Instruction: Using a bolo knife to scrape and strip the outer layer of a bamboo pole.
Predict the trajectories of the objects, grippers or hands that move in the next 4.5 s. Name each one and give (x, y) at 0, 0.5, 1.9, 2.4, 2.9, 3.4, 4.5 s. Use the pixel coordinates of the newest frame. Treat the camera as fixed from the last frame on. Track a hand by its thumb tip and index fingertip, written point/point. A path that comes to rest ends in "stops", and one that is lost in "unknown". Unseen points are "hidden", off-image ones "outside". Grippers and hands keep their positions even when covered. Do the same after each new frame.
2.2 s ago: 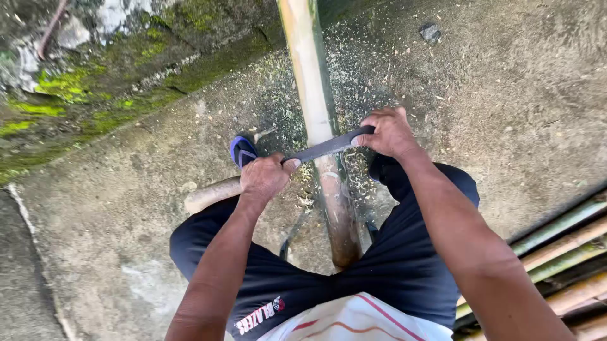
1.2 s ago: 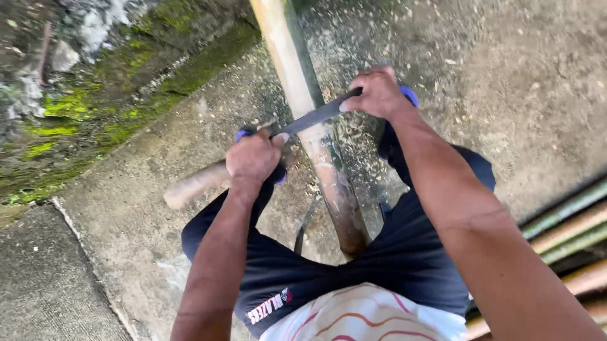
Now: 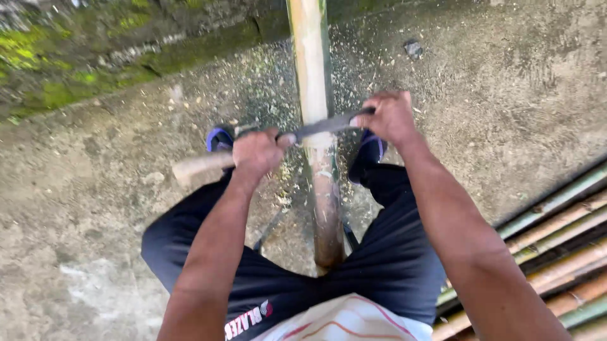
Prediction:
bolo knife with wooden handle: (296, 135) (301, 137) (196, 151) (213, 160) (225, 155) (224, 140) (244, 149)
partly scraped bamboo pole: (314, 95) (314, 95) (322, 101) (327, 75) (330, 73) (326, 83) (331, 86)
left hand: (291, 136)/(273, 146) (296, 141)/(284, 143) (212, 175)/(228, 190) (229, 181)/(240, 196) (240, 177)/(247, 191) (242, 174)/(250, 184) (259, 172)/(265, 180)
right hand: (354, 133)/(362, 121) (356, 137)/(369, 122) (319, 190)/(330, 162) (324, 202)/(327, 182) (327, 198)/(338, 180) (322, 212)/(326, 184) (319, 210)/(342, 191)

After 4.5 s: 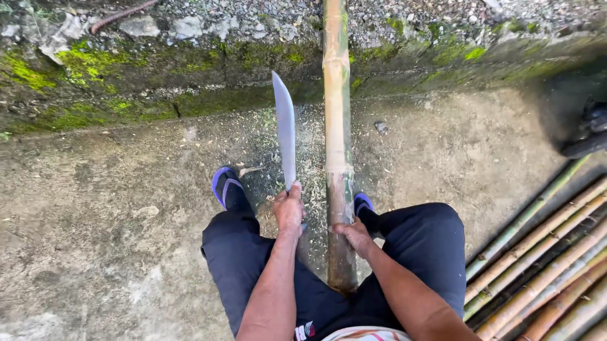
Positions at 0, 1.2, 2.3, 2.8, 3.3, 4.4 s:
bolo knife with wooden handle: (288, 166) (282, 171) (314, 61) (309, 62) (309, 61) (307, 76)
partly scraped bamboo pole: (338, 140) (329, 153) (324, 131) stops
left hand: (298, 183)/(301, 192) (284, 188)/(292, 200) (321, 59)/(303, 69) (317, 59)/(301, 64) (315, 58)/(302, 58) (314, 74)/(300, 80)
right hand: (333, 229)/(347, 219) (326, 229)/(358, 219) (349, 66)/(357, 62) (348, 68)/(356, 62) (346, 61)/(353, 64) (344, 80)/(349, 77)

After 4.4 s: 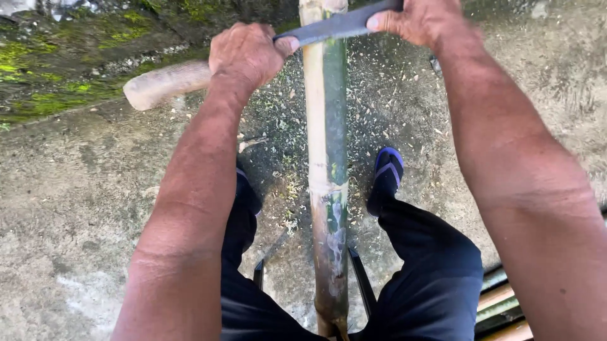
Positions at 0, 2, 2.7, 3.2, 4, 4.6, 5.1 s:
bolo knife with wooden handle: (294, 37) (293, 29) (296, 174) (293, 16) (296, 180) (298, 34) (303, 180)
left hand: (298, 42)/(278, 51) (296, 36)/(278, 45) (292, 174)/(273, 181) (292, 27)/(275, 39) (294, 181)/(275, 184) (298, 40)/(279, 49) (302, 179)/(278, 188)

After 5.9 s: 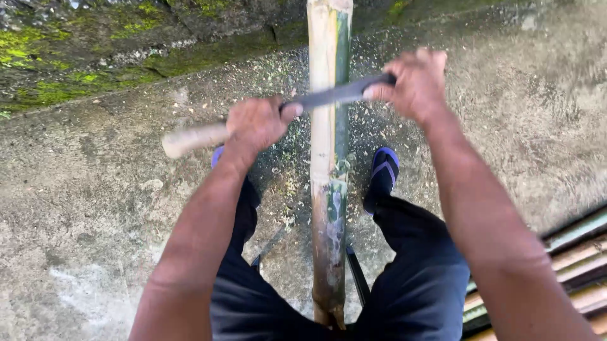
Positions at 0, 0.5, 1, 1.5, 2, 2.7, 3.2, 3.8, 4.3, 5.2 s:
bolo knife with wooden handle: (300, 104) (301, 118) (301, 47) (303, 86) (303, 46) (306, 164) (307, 164) (302, 190) (304, 68) (306, 149)
left hand: (301, 105)/(277, 119) (300, 120)/(280, 131) (302, 51)/(278, 73) (300, 90)/(274, 106) (306, 50)/(283, 59) (310, 161)/(288, 166) (314, 167)/(290, 174) (307, 187)/(288, 189) (304, 73)/(284, 83) (311, 150)/(286, 159)
right hand: (368, 98)/(382, 89) (364, 110)/(378, 105) (371, 41)/(395, 29) (370, 81)/(395, 70) unknown

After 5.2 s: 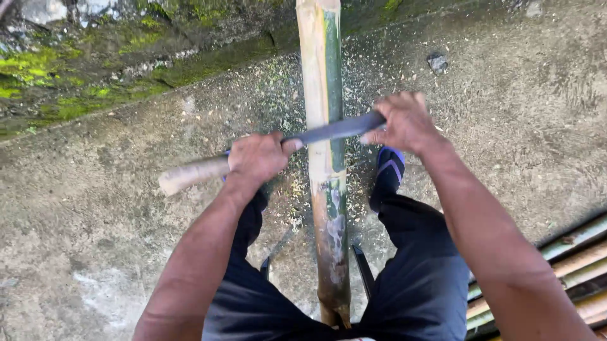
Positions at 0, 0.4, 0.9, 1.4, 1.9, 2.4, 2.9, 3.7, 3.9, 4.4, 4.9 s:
bolo knife with wooden handle: (298, 140) (295, 3) (295, 9) (292, 23) (288, 99) (293, 159) (290, 14) (296, 106) (290, 16) (298, 120) (294, 62)
left hand: (301, 139)/(279, 151) (303, 4)/(281, 16) outside/(282, 6) (298, 17)/(277, 28) (298, 100)/(276, 111) (299, 151)/(278, 159) (296, 13)/(274, 21) (301, 106)/(277, 123) (296, 22)/(272, 25) (303, 120)/(282, 133) (297, 68)/(275, 79)

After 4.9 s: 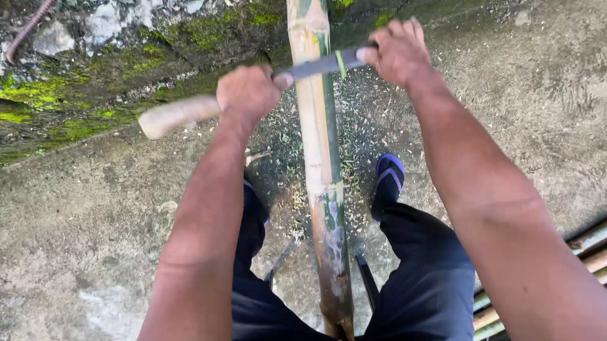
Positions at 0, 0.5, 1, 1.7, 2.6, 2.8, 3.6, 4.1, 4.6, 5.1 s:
bolo knife with wooden handle: (288, 74) (298, 183) (290, 153) (287, 183) (286, 167) (290, 164) (296, 159) (295, 172) (289, 90) (296, 164)
left hand: (291, 81)/(270, 93) (299, 170)/(279, 179) (293, 163)/(272, 173) (283, 179)/(272, 181) (283, 163)/(271, 168) (280, 164)/(267, 168) (297, 172)/(278, 177) (296, 170)/(277, 180) (282, 93)/(270, 103) (288, 164)/(276, 171)
right hand: (357, 59)/(371, 51) (364, 152)/(375, 141) (359, 147)/(368, 139) (363, 165)/(377, 162) (356, 151)/(371, 146) (362, 148)/(374, 145) (364, 153)/(373, 149) (366, 165)/(373, 158) (367, 68)/(371, 63) (356, 146)/(374, 139)

